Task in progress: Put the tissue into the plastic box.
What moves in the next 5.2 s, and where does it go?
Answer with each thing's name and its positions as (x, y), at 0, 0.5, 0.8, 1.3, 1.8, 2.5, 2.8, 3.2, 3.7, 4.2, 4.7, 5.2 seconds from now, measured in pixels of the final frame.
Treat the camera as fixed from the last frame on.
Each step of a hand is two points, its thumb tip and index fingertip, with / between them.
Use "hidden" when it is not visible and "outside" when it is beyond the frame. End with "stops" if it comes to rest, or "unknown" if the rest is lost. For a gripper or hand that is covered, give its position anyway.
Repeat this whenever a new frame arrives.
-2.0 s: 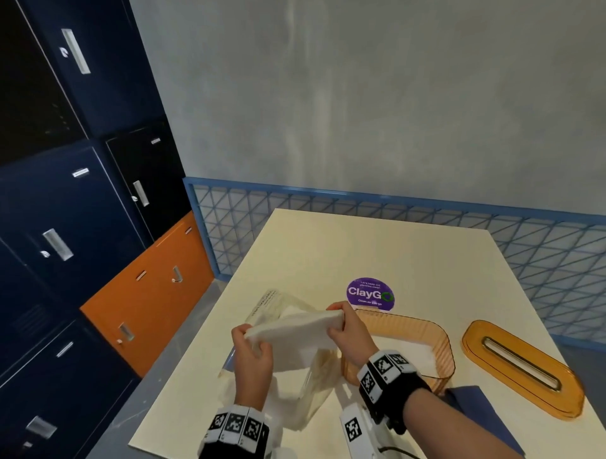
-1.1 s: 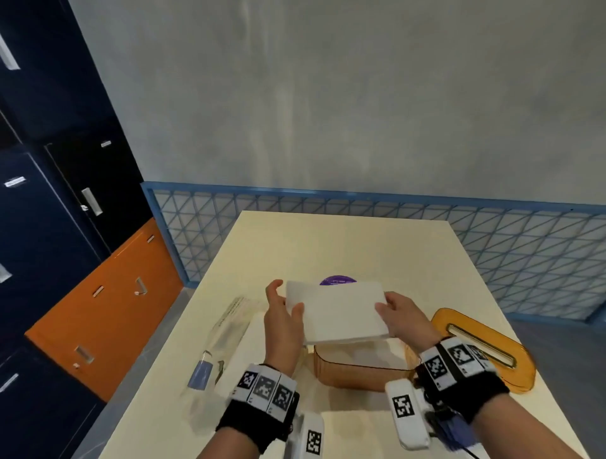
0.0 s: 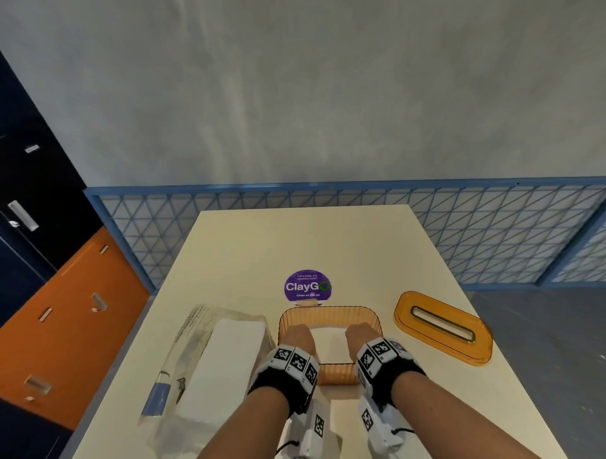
white tissue stack: (329, 344) (327, 356) (327, 356) (327, 356) (327, 356) (327, 356) (327, 356) (327, 356) (327, 356) hidden hidden hidden
white tissue stack: (223, 369) (223, 369) (224, 358) (223, 360) (293, 304) (320, 308) (310, 317) (267, 334) (288, 333) (335, 340) (335, 344) (334, 346)
left hand: (303, 343)/(299, 344) (248, 338)/(242, 325) (252, 361)/(232, 349) (230, 366)/(231, 347) (265, 340)/(280, 304) (273, 299)/(277, 290) (268, 303)/(271, 289) (230, 316)/(240, 298) (242, 327)/(230, 308) (293, 325)/(289, 293) (312, 342)/(312, 327) (310, 326)/(311, 315)
right hand: (357, 345)/(357, 342) (380, 326)/(376, 301) (385, 332)/(378, 311) (384, 332)/(378, 311) (325, 275)/(308, 309) (347, 290)/(333, 270) (351, 281)/(350, 276) (303, 303)/(277, 305) (327, 314)/(319, 314) (369, 321)/(363, 331) (354, 320)/(344, 311) (350, 325)/(341, 314)

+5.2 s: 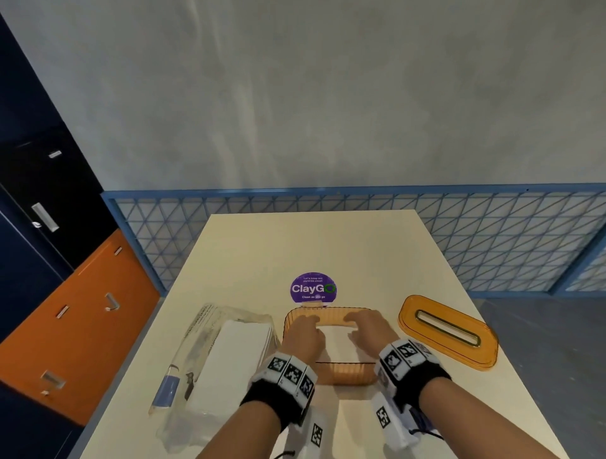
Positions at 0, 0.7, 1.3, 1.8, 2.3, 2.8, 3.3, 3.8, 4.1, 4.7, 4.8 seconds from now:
white tissue stack: (230, 365) (232, 359) (238, 311) (332, 316) (323, 320) (336, 339) (334, 344) stops
white tissue stack: hidden hidden (222, 384) (222, 384) (222, 384) (222, 384) (222, 384) (222, 384) (231, 366) (231, 343) (238, 322)
left hand: (314, 326)/(316, 315) (252, 357)/(235, 338) (222, 327)/(227, 316) (318, 356)/(316, 325) (284, 319)/(275, 310) (295, 329)/(294, 290) (314, 343)/(312, 337) (257, 333)/(252, 324) (261, 360)/(241, 345) (231, 345)/(233, 336) (230, 332)/(237, 318)
right hand: (354, 326)/(345, 315) (384, 334)/(378, 315) (375, 309)/(374, 298) (343, 307)/(333, 294) (351, 308)/(341, 302) (368, 328)/(368, 322) (355, 354)/(358, 352) (381, 318)/(378, 304) (387, 332)/(382, 313) (384, 333)/(384, 311) (379, 320)/(386, 301)

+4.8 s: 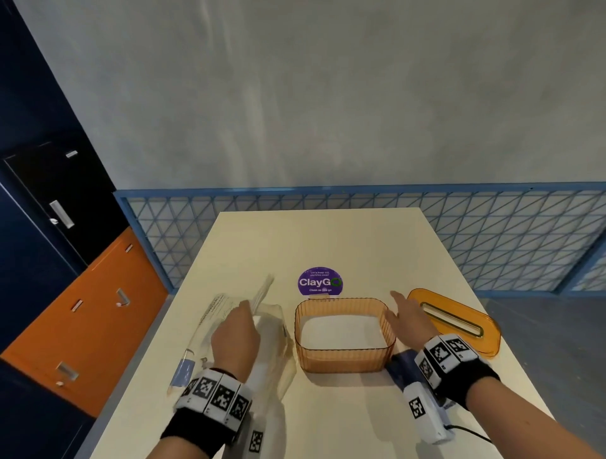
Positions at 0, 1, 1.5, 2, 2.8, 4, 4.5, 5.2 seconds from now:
white tissue stack: (257, 298) (335, 296) (344, 323) (343, 329) stops
white tissue stack: hidden (237, 349) (237, 349) (237, 349) (237, 349) (245, 341) (248, 314) (351, 286)
left hand: (243, 318)/(249, 305) (299, 291)/(285, 284) (306, 319)/(301, 280) (326, 318)/(327, 309) (276, 309)/(281, 299) (262, 347)/(254, 338) (238, 331)/(240, 323) (305, 296)/(290, 279)
right hand: (385, 309)/(391, 292) (351, 283)/(344, 281) (376, 314)/(375, 311) (360, 314)/(352, 301) (373, 303)/(369, 289) (391, 320)/(384, 300) (389, 316)/(385, 297) (361, 281)/(351, 270)

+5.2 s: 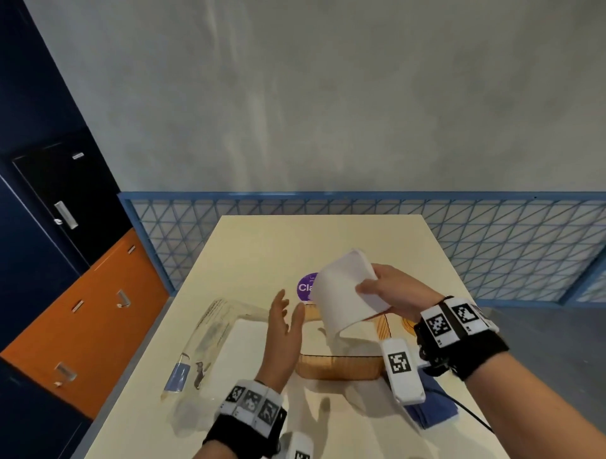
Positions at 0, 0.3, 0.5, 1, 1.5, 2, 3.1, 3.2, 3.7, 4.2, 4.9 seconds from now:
white tissue stack: (347, 293) (337, 287) (342, 312) (346, 329) (343, 336) (346, 338) (344, 341) (344, 341) (344, 341) (344, 341) hidden
white tissue stack: (237, 358) (237, 358) (237, 358) (237, 358) (237, 358) (237, 358) (245, 341) (246, 334) (334, 296) (341, 293) (342, 331)
left hand: (301, 302)/(287, 285) (309, 299)/(293, 273) (310, 319)/(289, 281) (305, 333)/(295, 285) (323, 333)/(332, 327) (323, 328)/(330, 319) (250, 355)/(249, 342) (246, 347)/(246, 338) (308, 322)/(327, 298) (294, 294)/(298, 300) (304, 326)/(299, 290)
right hand: (358, 288)/(348, 277) (364, 280)/(355, 267) (370, 309)/(363, 296) (371, 321)/(373, 309) (355, 332)/(347, 316) (367, 323)/(360, 311) (391, 331)/(388, 326) (390, 331)/(388, 326) (342, 266)/(330, 289) (365, 279)/(356, 271) (376, 324)/(374, 314)

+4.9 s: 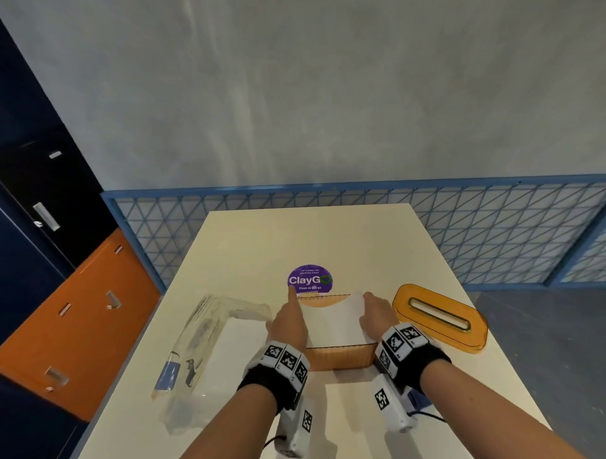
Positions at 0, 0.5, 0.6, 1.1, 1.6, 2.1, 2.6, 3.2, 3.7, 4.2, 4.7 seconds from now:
white tissue stack: (230, 356) (230, 356) (230, 356) (230, 356) (236, 344) (234, 341) (235, 338) (233, 322) (298, 284) (315, 275) (330, 309)
left hand: (295, 319)/(289, 283) (307, 335)/(317, 314) (310, 332)/(317, 319) (261, 306)/(261, 300) (253, 353)/(246, 340) (249, 343)/(246, 343) (243, 352)/(244, 344) (232, 332)/(233, 329) (308, 332)/(307, 311) (283, 286)/(272, 264) (292, 302)/(281, 275)
right hand: (365, 313)/(363, 304) (343, 327)/(344, 313) (344, 327)/(346, 312) (372, 304)/(364, 285) (382, 316)/(374, 291) (382, 316)/(378, 288) (381, 319)/(373, 291) (374, 298)/(370, 277) (313, 275)/(307, 278) (347, 267)/(342, 255) (362, 302)/(361, 292)

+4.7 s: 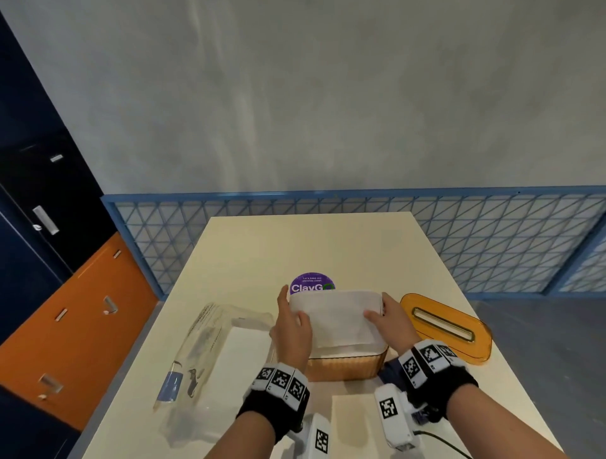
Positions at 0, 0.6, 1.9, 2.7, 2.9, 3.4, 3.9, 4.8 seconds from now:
white tissue stack: (337, 320) (336, 336) (335, 341) (335, 341) (335, 341) (335, 341) hidden hidden
white tissue stack: (235, 365) (235, 365) (242, 353) (253, 286) (318, 300) (330, 288) (340, 334) (336, 338)
left hand: (298, 312)/(285, 284) (318, 334)/(325, 314) (256, 363)/(245, 356) (237, 308)/(244, 296) (291, 327)/(306, 302) (288, 295)/(292, 299) (305, 330)/(301, 297) (317, 339)/(319, 320)
right hand: (367, 312)/(366, 301) (352, 340)/(335, 311) (386, 327)/(377, 301) (360, 285)/(352, 283) (332, 267)/(321, 286) (353, 272)/(346, 259) (372, 325)/(370, 301) (352, 340)/(347, 325)

